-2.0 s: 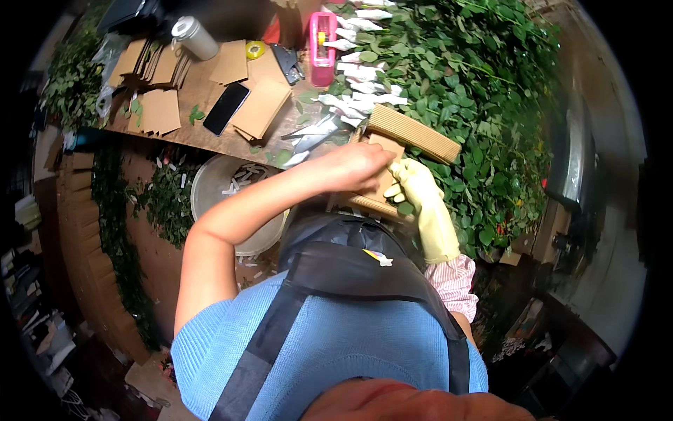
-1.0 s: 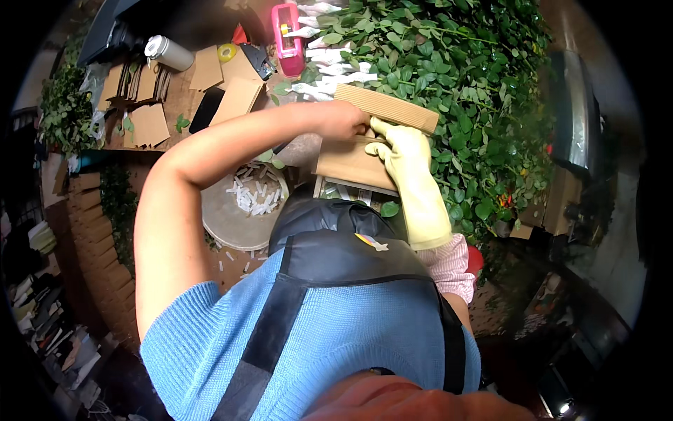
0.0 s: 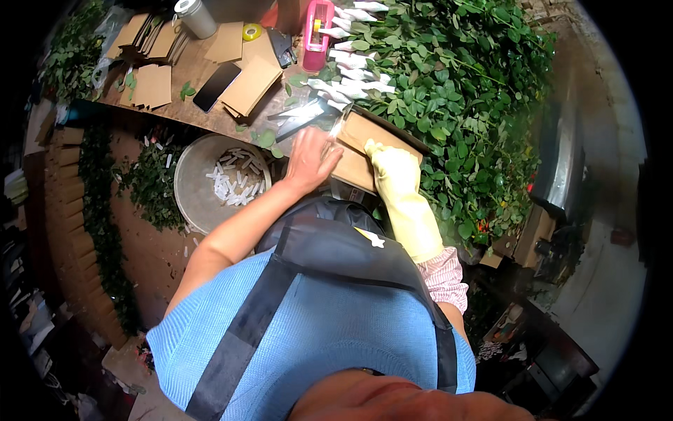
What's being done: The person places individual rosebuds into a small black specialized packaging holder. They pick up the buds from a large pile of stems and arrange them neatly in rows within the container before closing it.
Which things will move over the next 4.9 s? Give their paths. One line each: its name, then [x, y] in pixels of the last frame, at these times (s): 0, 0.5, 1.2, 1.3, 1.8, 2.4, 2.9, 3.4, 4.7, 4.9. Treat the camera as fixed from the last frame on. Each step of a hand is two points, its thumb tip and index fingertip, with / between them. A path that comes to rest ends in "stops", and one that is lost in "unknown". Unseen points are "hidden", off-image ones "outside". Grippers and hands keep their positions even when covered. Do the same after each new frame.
rose bouquet wrapped in brown cardboard: [370, 151] [371, 147] [373, 144] [374, 143] [371, 145] [373, 146] [372, 149] [373, 150] [380, 164] [383, 167]
black stapler: [301, 122] [306, 113] [326, 141] [328, 140] hidden hidden [325, 113] [333, 111] [405, 199] [404, 200]
left hand: [343, 152]/[334, 151] [315, 130]/[312, 120] [304, 155]/[323, 134] [306, 156]/[319, 136] [287, 149]/[291, 137] [313, 149]/[309, 144] [320, 99]/[324, 95] [320, 99]/[326, 96] [371, 187]/[395, 152] [373, 187]/[397, 153]
right hand: [376, 152]/[374, 149] [378, 168]/[377, 144] [380, 170]/[379, 142] [380, 169]/[379, 142] [382, 168]/[381, 142] [384, 167]/[382, 142] [381, 169]/[381, 144] [378, 170]/[377, 144] [392, 222]/[413, 205] [390, 215]/[408, 204]

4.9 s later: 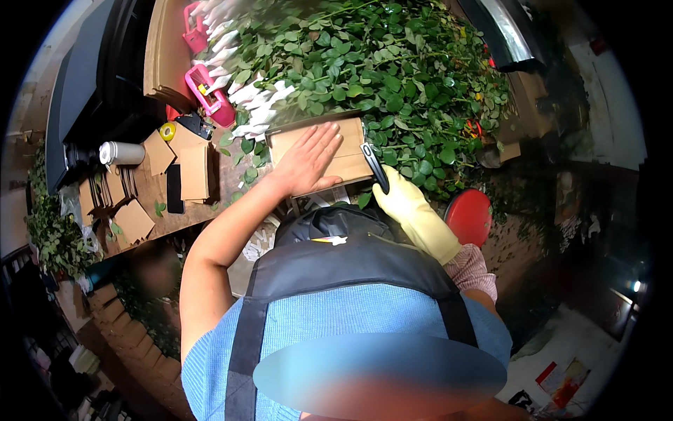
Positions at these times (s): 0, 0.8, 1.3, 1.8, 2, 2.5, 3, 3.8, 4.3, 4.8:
rose bouquet wrapped in brown cardboard: [339, 154] [329, 150] [323, 151] [325, 153] [327, 154] [323, 154] [331, 153] stops
black stapler: [375, 167] [248, 160] [245, 175] stops
left hand: [340, 178]/[338, 135] [255, 173]/[234, 148] [215, 94]/[215, 101] [232, 120]/[231, 127] [299, 143]/[293, 153] [244, 129]/[233, 133] [237, 144]/[245, 149] [266, 96]/[271, 92] [361, 100]/[360, 90] [332, 120]/[341, 103]
right hand: [377, 187]/[387, 166] [368, 137]/[372, 117] [348, 171]/[340, 155] [357, 165]/[350, 146] [346, 164]/[337, 145] [347, 158]/[337, 140] [245, 142]/[235, 147] [312, 188]/[297, 197] [379, 192]/[363, 197] [378, 187]/[369, 191]

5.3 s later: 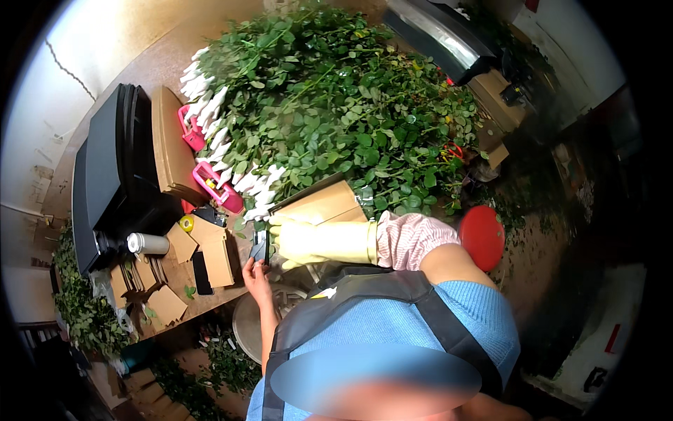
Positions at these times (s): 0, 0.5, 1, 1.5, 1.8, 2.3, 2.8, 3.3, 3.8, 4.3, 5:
rose bouquet wrapped in brown cardboard: [324, 206] [361, 204] [509, 311] [463, 344] [428, 358] [445, 337] hidden hidden hidden hidden hidden
black corrugated wrapping sheet: hidden hidden hidden hidden hidden hidden hidden [85, 219] [83, 226] [150, 168] [327, 170]
left hand: [255, 263]/[250, 258] [308, 220]/[326, 194] [450, 334]/[492, 309] [459, 347]/[474, 333] [528, 410]/[515, 419] [539, 409]/outside [466, 375]/[475, 367] [103, 254]/[90, 248] [76, 248]/[72, 249] [287, 186]/[265, 187] [320, 208]/[347, 228]
right hand: [286, 266]/[289, 250] [412, 223]/[408, 200] [531, 341]/[524, 342] [470, 365]/[465, 353] [436, 372]/[429, 366] [446, 353]/[441, 353] [434, 278]/[433, 265] [314, 238]/[302, 224] [312, 240]/[304, 228] [269, 174]/[262, 115] [385, 108]/[364, 100]

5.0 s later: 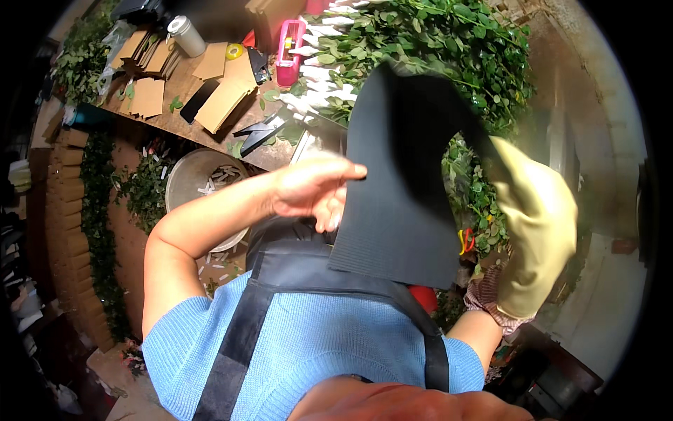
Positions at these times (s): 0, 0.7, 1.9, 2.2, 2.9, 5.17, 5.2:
black corrugated wrapping sheet: [405, 147] [331, 174] [363, 138] [365, 139] [337, 153] [358, 162] [361, 163]
small brown cardboard insert: [224, 103] [224, 103] [213, 113] [223, 111] [321, 165] [355, 144] [355, 144]
left hand: [358, 163]/[357, 203] [326, 190]/[346, 159] [333, 161]/[340, 137] [342, 165]/[350, 140] [302, 171]/[312, 150] [309, 187]/[321, 151] [309, 187]/[323, 154]
right hand: [502, 174]/[502, 150] [365, 140]/[367, 125] [230, 108]/[217, 94] [242, 106]/[233, 96] [323, 170]/[323, 176] [409, 218]/[406, 218] [403, 215]/[401, 217]

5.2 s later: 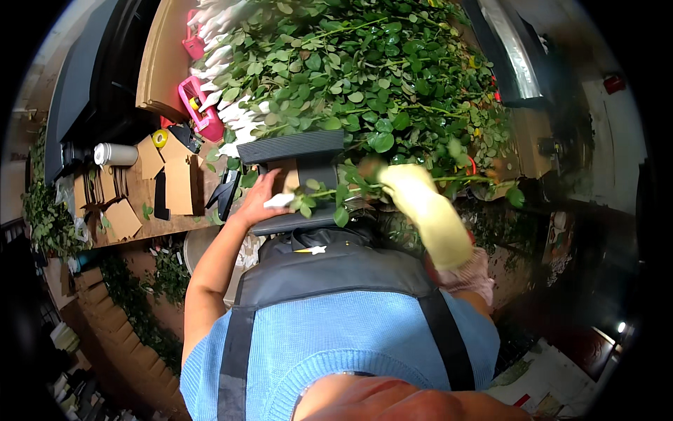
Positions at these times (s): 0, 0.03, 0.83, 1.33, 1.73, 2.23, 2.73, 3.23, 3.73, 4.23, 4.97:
black corrugated wrapping sheet: [310, 177] [313, 175] [310, 204] [302, 164] stops
leafy rose stem: [373, 187] [370, 190] [355, 198] stops
leafy rose stem: hidden hidden [349, 131] [353, 188] stops
leafy rose stem: hidden hidden hidden hidden [358, 90] [365, 177] stops
leafy rose stem: hidden hidden hidden hidden hidden hidden [363, 114] [364, 164] [361, 171] [360, 170] [364, 164]
left hand: [293, 210]/[284, 172] [293, 210]/[287, 174] [291, 209]/[291, 191] [288, 202]/[291, 182] [288, 198]/[290, 185] [289, 196]/[287, 170] [285, 185]/[287, 169] [288, 186]/[284, 168] [287, 183]/[284, 165] [284, 178]/[281, 168] [288, 176]/[286, 168]
right hand: [395, 185]/[393, 187] [389, 184]/[388, 187] [406, 122]/[388, 109] [377, 151]/[376, 144] [411, 105]/[395, 82] [388, 173]/[396, 167] [369, 120]/[366, 116] [369, 162]/[380, 163] [371, 119]/[367, 107] [387, 78]/[383, 62] [417, 72]/[409, 57]

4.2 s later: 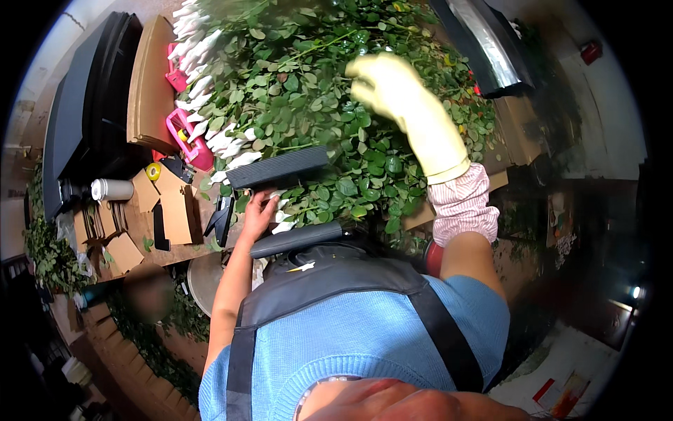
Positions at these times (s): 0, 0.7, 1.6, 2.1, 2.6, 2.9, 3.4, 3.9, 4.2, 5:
leafy rose stem: [345, 84] [344, 86] [317, 55] [317, 55] [317, 55] [317, 55] [317, 55] [317, 55] hidden hidden
leafy rose stem: hidden hidden [329, 14] [383, 122] [353, 180] [341, 181] [313, 178] [305, 179] [303, 179] [302, 184]
left hand: [277, 200]/[273, 191] [281, 198]/[277, 190] [282, 197]/[279, 188] [281, 195]/[277, 187] [277, 198]/[278, 186] [286, 194]/[284, 182] [284, 192]/[274, 186] [260, 195]/[256, 194] [268, 194]/[266, 194] [224, 203]/[233, 206]
right hand: [362, 89]/[356, 74] [389, 78]/[378, 65] [400, 49]/[380, 30] [443, 118]/[422, 102] [372, 174]/[368, 159] [299, 204]/[295, 181] [299, 167]/[306, 153] [303, 173]/[308, 160] [301, 173]/[307, 160] [299, 179]/[303, 166]

